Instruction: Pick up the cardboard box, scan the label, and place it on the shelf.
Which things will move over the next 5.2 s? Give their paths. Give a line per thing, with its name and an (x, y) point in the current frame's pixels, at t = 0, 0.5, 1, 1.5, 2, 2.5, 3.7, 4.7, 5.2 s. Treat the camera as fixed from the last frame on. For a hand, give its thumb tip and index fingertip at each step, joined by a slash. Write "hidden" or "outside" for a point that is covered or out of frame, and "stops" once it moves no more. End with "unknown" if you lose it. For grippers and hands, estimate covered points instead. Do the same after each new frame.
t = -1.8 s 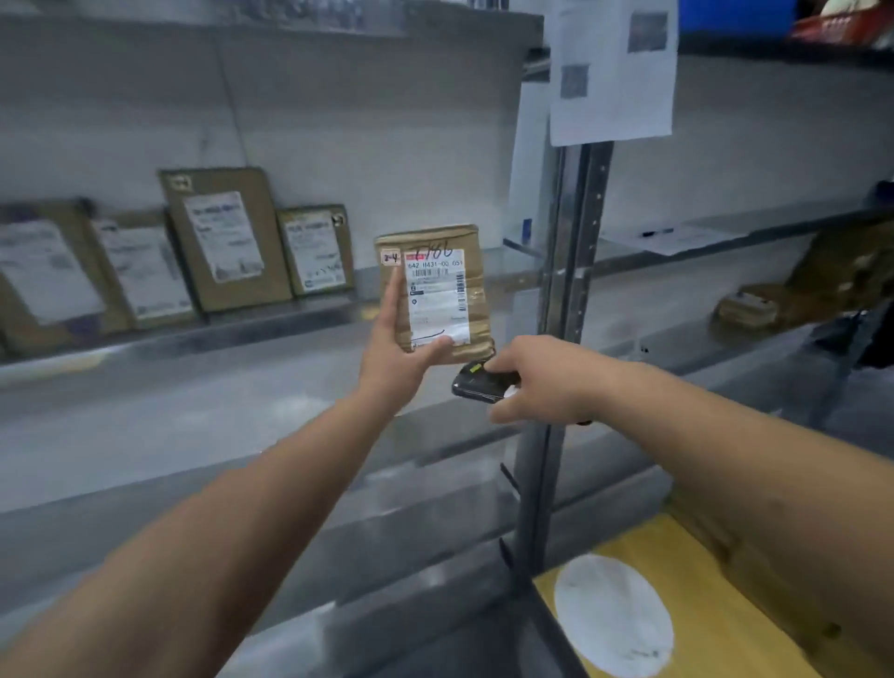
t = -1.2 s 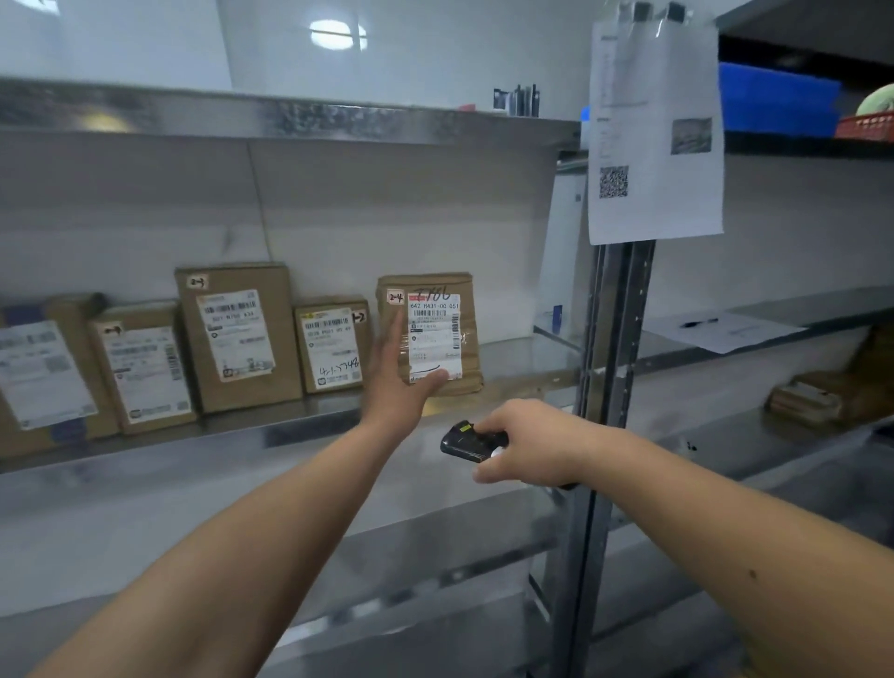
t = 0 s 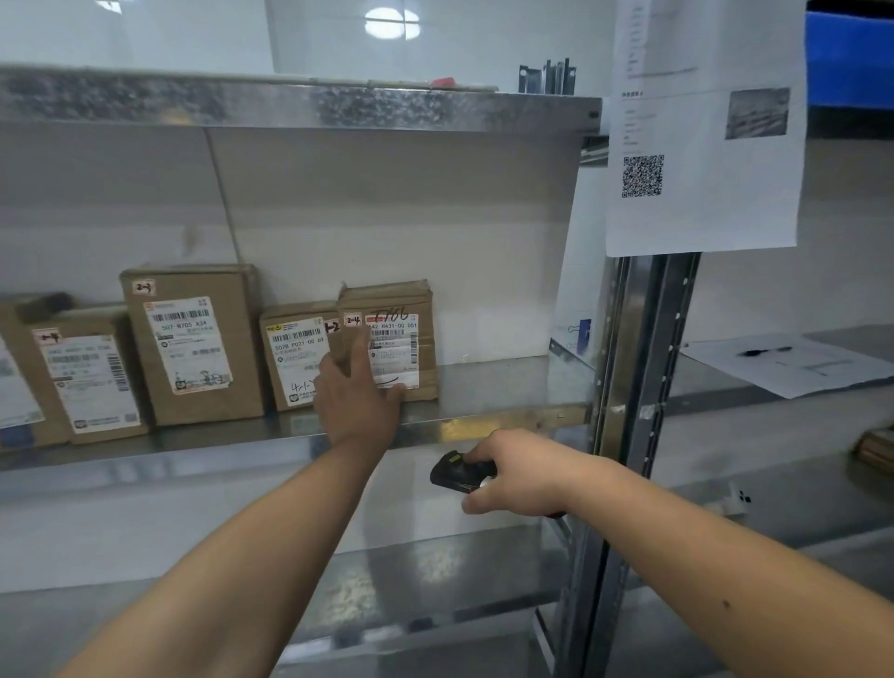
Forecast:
black handheld barcode scanner: (461, 472) (476, 555) outside hidden hidden hidden hidden hidden hidden
left hand: (402, 388)/(360, 330) (478, 457)/(470, 416) outside unknown
right hand: (462, 498)/(468, 468) (470, 591)/(490, 568) outside unknown

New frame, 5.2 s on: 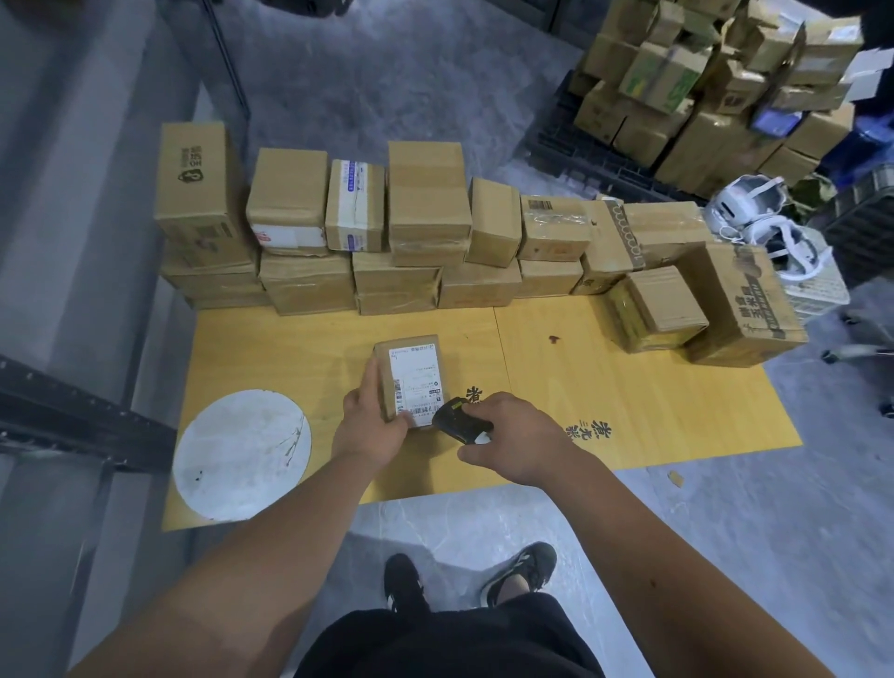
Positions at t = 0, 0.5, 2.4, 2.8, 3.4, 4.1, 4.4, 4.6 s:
black handheld barcode scanner: (461, 422) (472, 430) (484, 443) (484, 442) (490, 470) (453, 446) (335, 444) (165, 518)
small cardboard box with yellow-marked label: (411, 380) (428, 377) (435, 386) (437, 391) (439, 394) (397, 389) (244, 400) (16, 457)
left hand: (405, 411)/(370, 353) (409, 412)/(399, 377) (425, 428)/(411, 363) (431, 425)/(409, 373) (429, 438)/(406, 380) (397, 435)/(360, 381) (264, 454)/(182, 401) (80, 534)/outside
right hand: (459, 445)/(465, 397) (470, 453)/(477, 404) (478, 469)/(486, 459) (475, 459)/(477, 440) (494, 485)/(508, 489) (454, 469)/(459, 459) (349, 471)/(351, 457) (206, 529)/(227, 507)

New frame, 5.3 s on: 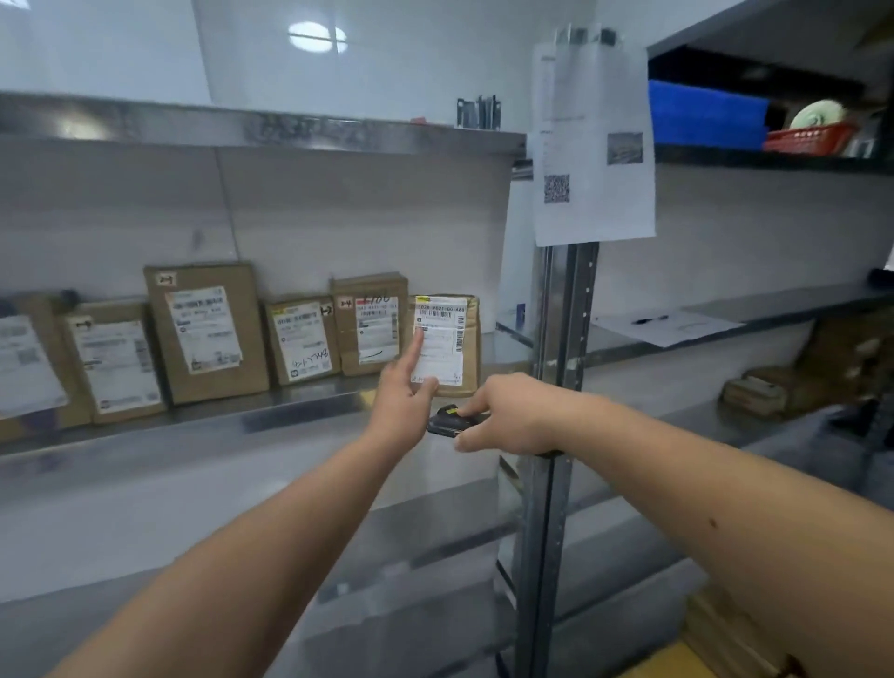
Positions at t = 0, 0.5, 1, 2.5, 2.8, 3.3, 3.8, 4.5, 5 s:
black handheld barcode scanner: (454, 422) (479, 388) (494, 389) (508, 402) (531, 413) (640, 611) outside hidden hidden
small cardboard box with yellow-marked label: (444, 343) (449, 326) (444, 324) (439, 323) (439, 323) (439, 323) hidden hidden hidden
left hand: (434, 377)/(424, 322) (449, 352)/(438, 313) (450, 353)/(436, 314) (482, 343)/(475, 326) (523, 361)/(524, 352) (653, 532)/(661, 509) outside unknown
right hand: (451, 439)/(457, 421) (480, 399)/(493, 396) (500, 397)/(495, 382) (510, 409)/(509, 404) (529, 425)/(543, 429) (616, 619)/(637, 618) outside unknown

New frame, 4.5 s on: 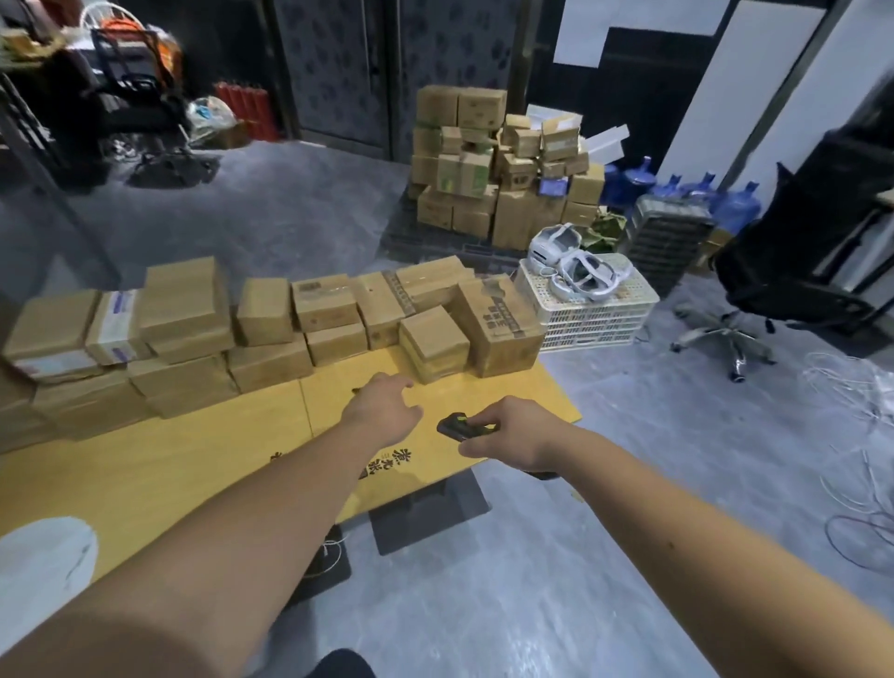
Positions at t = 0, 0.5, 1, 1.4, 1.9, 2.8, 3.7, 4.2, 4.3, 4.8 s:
black handheld barcode scanner: (462, 428) (480, 365) (490, 352) (496, 364) (459, 402) (285, 445) (297, 445) (322, 435) (324, 433) (314, 423)
small cardboard box with large black character on label: (433, 343) (433, 343) (431, 335) (419, 362) (365, 416) (247, 448) (295, 431) (309, 425) (298, 425) (296, 421)
left hand: (421, 401)/(411, 378) (447, 352)/(434, 331) (466, 351)/(450, 320) (466, 359)/(442, 351) (409, 417)/(386, 403) (195, 457)/(206, 440) (269, 440)/(254, 451) (295, 440)/(263, 424) (291, 436)/(256, 430) (313, 435)/(262, 392)
right hand: (459, 443)/(464, 443) (480, 373)/(481, 372) (489, 362)/(495, 361) (500, 371)/(494, 372) (468, 409)/(457, 404) (281, 457)/(293, 447) (297, 458)/(309, 452) (317, 452)/(334, 445) (319, 451)/(336, 445) (310, 433)/(327, 435)

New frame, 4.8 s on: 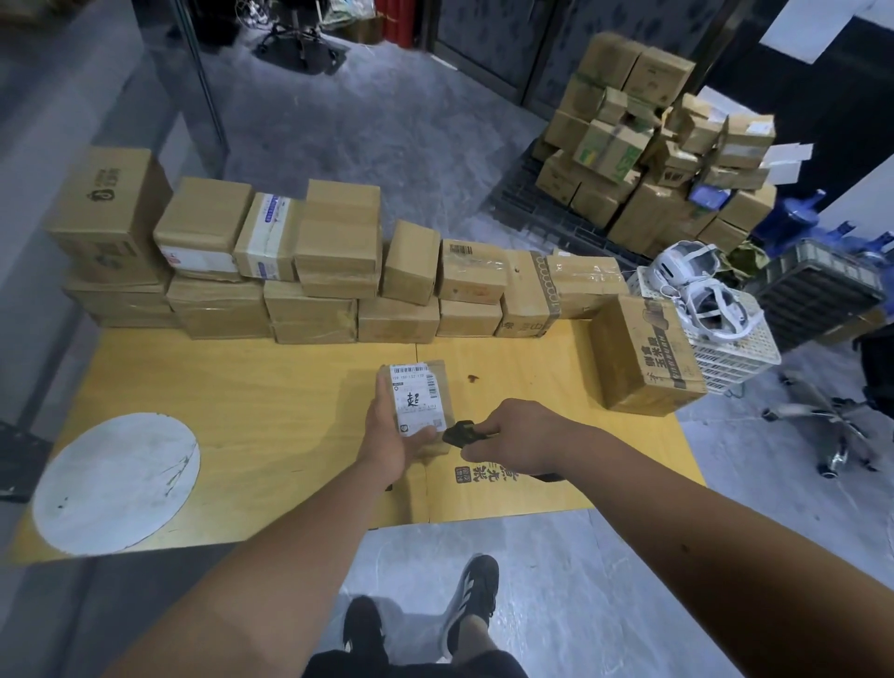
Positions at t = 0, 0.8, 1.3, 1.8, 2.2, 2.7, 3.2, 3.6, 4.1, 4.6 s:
black handheld barcode scanner: (467, 435) (467, 473) (483, 470) (473, 474) (464, 469) (447, 456) (367, 414) outside hidden hidden
small cardboard box with large black character on label: (418, 401) (418, 412) (419, 412) (419, 415) (419, 414) (389, 423) (274, 425) outside hidden hidden
left hand: (442, 431)/(400, 364) (430, 450)/(377, 387) (431, 450)/(379, 387) (431, 450)/(374, 388) (430, 450)/(373, 389) (400, 460)/(336, 392) (317, 449)/(192, 409) outside unknown
right hand: (464, 447)/(475, 451) (465, 484)/(486, 488) (479, 483)/(508, 483) (473, 484)/(504, 484) (463, 483)/(492, 483) (451, 481)/(470, 478) (378, 439)/(388, 423) outside unknown

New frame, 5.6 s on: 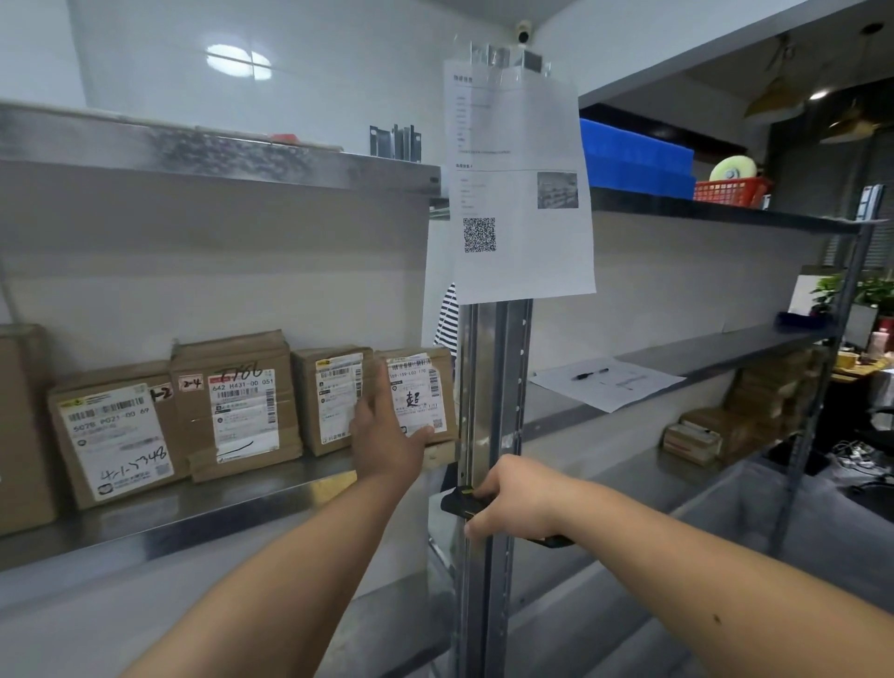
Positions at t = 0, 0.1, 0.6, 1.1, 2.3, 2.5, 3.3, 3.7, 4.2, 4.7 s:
black handheld barcode scanner: (465, 503) (467, 504) (472, 502) (471, 513) (477, 518) (476, 521) (482, 653) outside hidden hidden
left hand: (430, 429)/(375, 358) (430, 426)/(376, 360) (428, 421)/(372, 355) (435, 418)/(346, 367) (430, 414)/(396, 341) (432, 414)/(397, 340) (488, 569)/(490, 529) outside outside unknown
right hand: (464, 527)/(483, 520) (467, 523)/(483, 515) (472, 522)/(488, 513) (473, 532)/(491, 522) (476, 539)/(492, 527) (478, 542)/(493, 530) outside outside unknown

